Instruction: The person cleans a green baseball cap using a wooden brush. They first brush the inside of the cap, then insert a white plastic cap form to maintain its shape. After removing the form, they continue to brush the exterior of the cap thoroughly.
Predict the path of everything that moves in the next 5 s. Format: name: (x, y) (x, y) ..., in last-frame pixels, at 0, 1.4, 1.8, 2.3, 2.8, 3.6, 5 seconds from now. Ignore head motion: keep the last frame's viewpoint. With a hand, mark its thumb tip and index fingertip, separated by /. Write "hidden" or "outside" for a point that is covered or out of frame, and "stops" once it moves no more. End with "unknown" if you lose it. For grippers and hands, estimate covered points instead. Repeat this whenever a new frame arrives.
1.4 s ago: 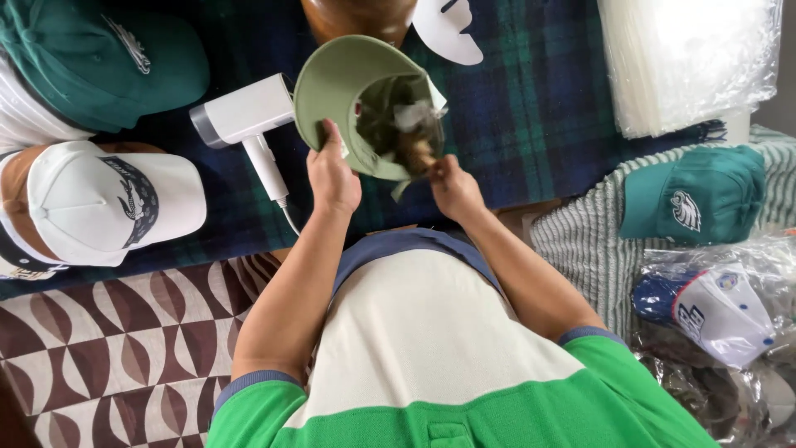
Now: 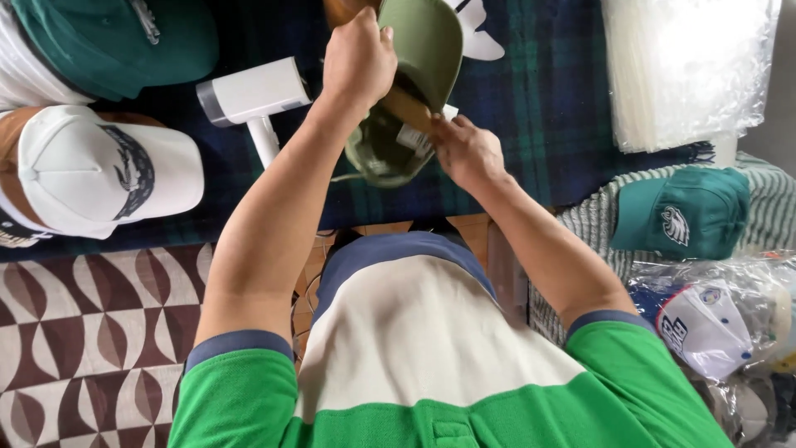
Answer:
wooden brush: (417, 115) (417, 115) (413, 147) (422, 106) (419, 128) (405, 159) (446, 118)
left hand: (385, 29)/(377, 41) (388, 23)/(380, 30) (384, 11)/(377, 8) (375, 22)/(366, 39) (373, 14)/(364, 22) (373, 14)/(367, 28) (348, 117)/(338, 100)
right hand: (437, 141)/(433, 115) (436, 137)/(434, 131) (440, 162)/(433, 159) (446, 137)/(440, 116) (440, 149)/(441, 149) (431, 172)/(434, 170) (451, 145)/(457, 144)

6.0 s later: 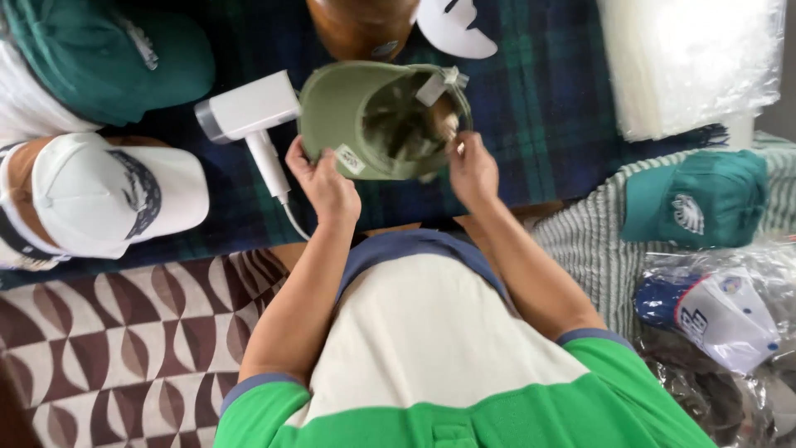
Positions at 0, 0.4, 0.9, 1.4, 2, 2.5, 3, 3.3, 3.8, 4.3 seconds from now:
olive green baseball cap: (383, 119) (397, 138) (402, 118) (393, 132) (383, 117) (408, 98) (392, 74) (390, 63) (413, 83) (423, 118)
wooden brush: (448, 127) (430, 120) (409, 115) (440, 124) (428, 137) (456, 31) (477, 26) (429, 94) (424, 127) (450, 138)
left hand: (329, 149)/(305, 138) (359, 153)/(352, 148) (343, 147)/(340, 141) (352, 146)/(349, 142) (352, 99)/(343, 103) (397, 63)/(381, 55) (360, 78)/(364, 69) (362, 77)/(365, 68) (377, 91)/(367, 56) (396, 150)/(402, 125)
right hand: (452, 149)/(457, 141) (439, 149)/(443, 140) (433, 172)/(430, 156) (443, 137)/(455, 141) (445, 152)/(443, 154) (443, 66)/(468, 68) (449, 43)/(462, 52) (438, 132)/(431, 130) (435, 147)/(430, 154) (450, 137)/(440, 145)

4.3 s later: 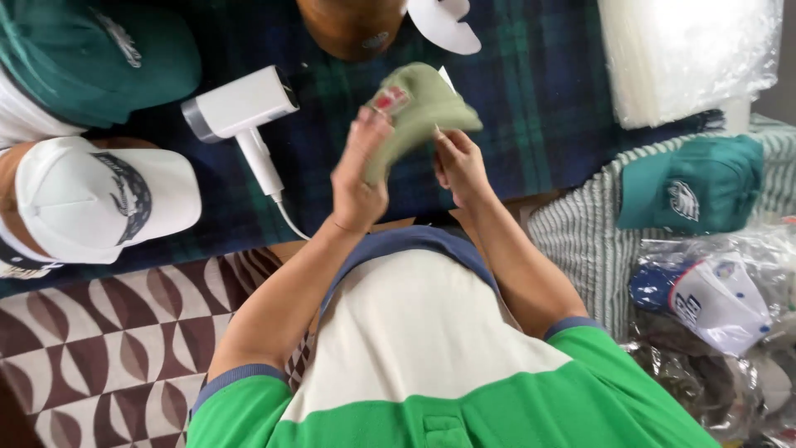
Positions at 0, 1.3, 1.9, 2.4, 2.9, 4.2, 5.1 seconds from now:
olive green baseball cap: (410, 115) (406, 126) (380, 132) (383, 138) (402, 130) (371, 96) (378, 132)
wooden brush: (439, 132) (378, 119) (370, 117) (447, 56) (352, 59) (443, 99) (426, 95)
left hand: (384, 149)/(389, 123) (372, 170)/(352, 123) (344, 176)/(322, 137) (355, 176)/(325, 139) (362, 142)/(368, 136) (380, 161)/(377, 128) (359, 175)/(351, 155)
right hand: (439, 132)/(429, 140) (402, 141)/(403, 128) (398, 143)/(400, 127) (452, 103)/(458, 83) (383, 91)/(381, 68) (442, 132)/(432, 145) (438, 130)/(453, 131)

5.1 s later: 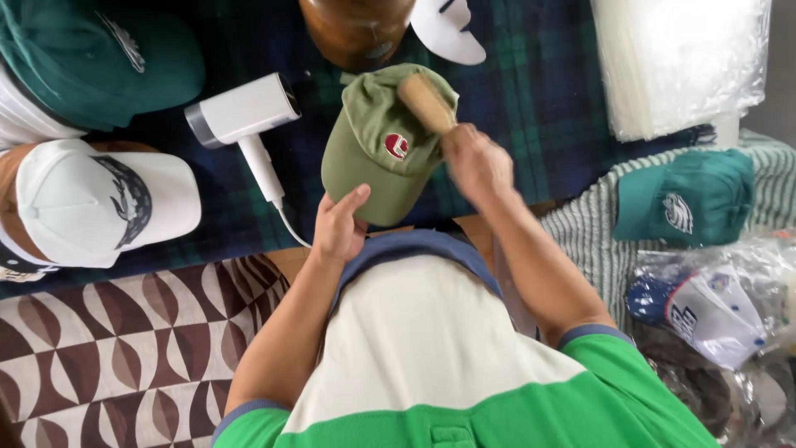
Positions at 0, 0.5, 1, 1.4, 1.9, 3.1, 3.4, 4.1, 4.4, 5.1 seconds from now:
olive green baseball cap: (384, 143) (370, 148) (375, 127) (382, 135) (389, 132) (385, 130) (384, 131) (380, 125) stops
wooden brush: (432, 108) (488, 133) (482, 130) (476, 125) stops
white plastic cap form: (445, 30) (445, 30) (445, 30) (445, 30) (445, 30) (445, 30) (448, 22) (430, 131) (380, 130) (377, 109)
left hand: (365, 185)/(357, 165) (344, 192)/(333, 168) (396, 211)/(411, 174) (409, 214)/(404, 174) (336, 101)/(334, 90) (327, 108)/(322, 110) (317, 107)/(314, 113) (366, 123)/(344, 98) (341, 120)/(334, 118) (341, 103)/(329, 99)
right hand: (443, 143)/(457, 144) (484, 149)/(491, 151) (470, 80)/(420, 88) (426, 89)/(419, 74) (439, 91)/(462, 63) (394, 104)/(387, 99) (482, 43)/(511, 48) (486, 130)/(488, 113) (420, 132)/(417, 120) (412, 103)/(411, 87)

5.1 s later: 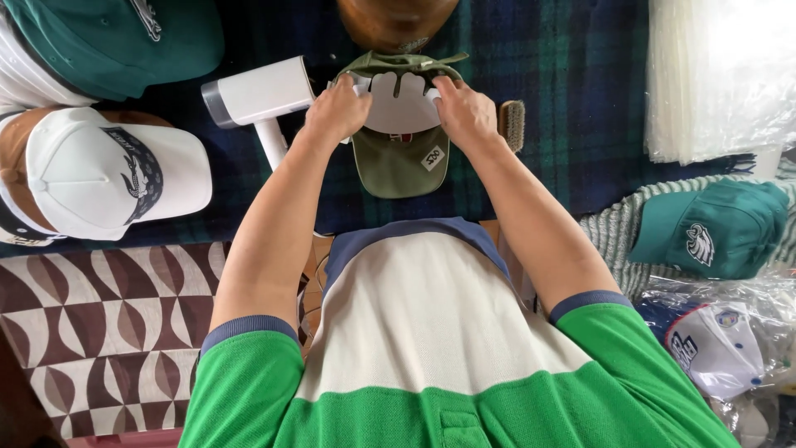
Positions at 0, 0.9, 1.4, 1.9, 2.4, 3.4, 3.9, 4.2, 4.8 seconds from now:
white plastic cap form: (399, 105) (412, 117) (415, 116) (416, 117) (405, 108) (409, 107) (426, 110) stops
left hand: (363, 96)/(350, 87) (351, 120)/(365, 101) (357, 116)/(365, 101) (358, 122)/(359, 117) (352, 111)/(354, 108) (360, 104)/(362, 99) (406, 108)/(420, 91) (404, 109)/(421, 90) (407, 103)/(419, 93)
right hand: (437, 100)/(438, 82) (384, 160)/(384, 142) (370, 150)/(375, 143) (375, 138)/(374, 132) (442, 114)/(461, 122) (434, 109)/(454, 121) (452, 130)/(448, 117) (453, 133)/(452, 118) (460, 135)/(451, 133)

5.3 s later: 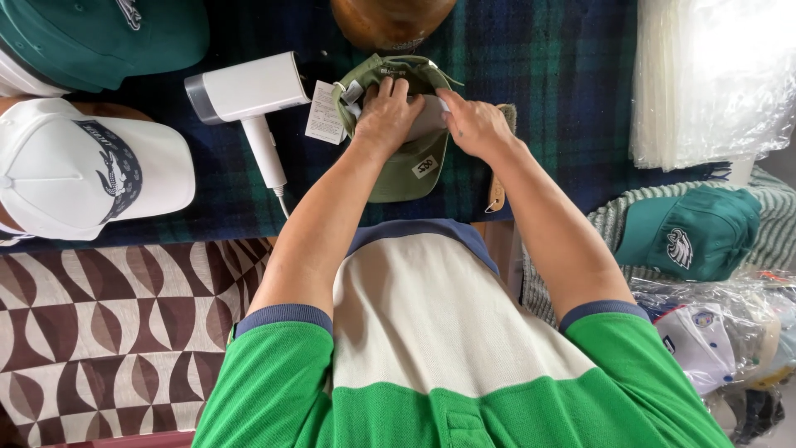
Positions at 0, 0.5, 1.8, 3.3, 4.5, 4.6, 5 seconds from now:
olive green baseball cap: (398, 127) (396, 130) (395, 130) (387, 130) (414, 155) (413, 148) (417, 71)
white plastic cap form: (424, 118) (419, 122) (416, 126) (382, 127) hidden hidden hidden
left hand: (406, 112)/(413, 101) (396, 118)/(408, 104) (404, 122)/(410, 86) (382, 158)/(368, 134) (337, 121)/(349, 93) (336, 121)/(342, 95) (330, 47)/(340, 37)
right hand: (446, 115)/(440, 89) (439, 113)/(445, 124) (443, 125)/(430, 97) (406, 151)/(401, 117) (510, 166)/(483, 156) (558, 124)/(470, 101) (507, 20)/outside

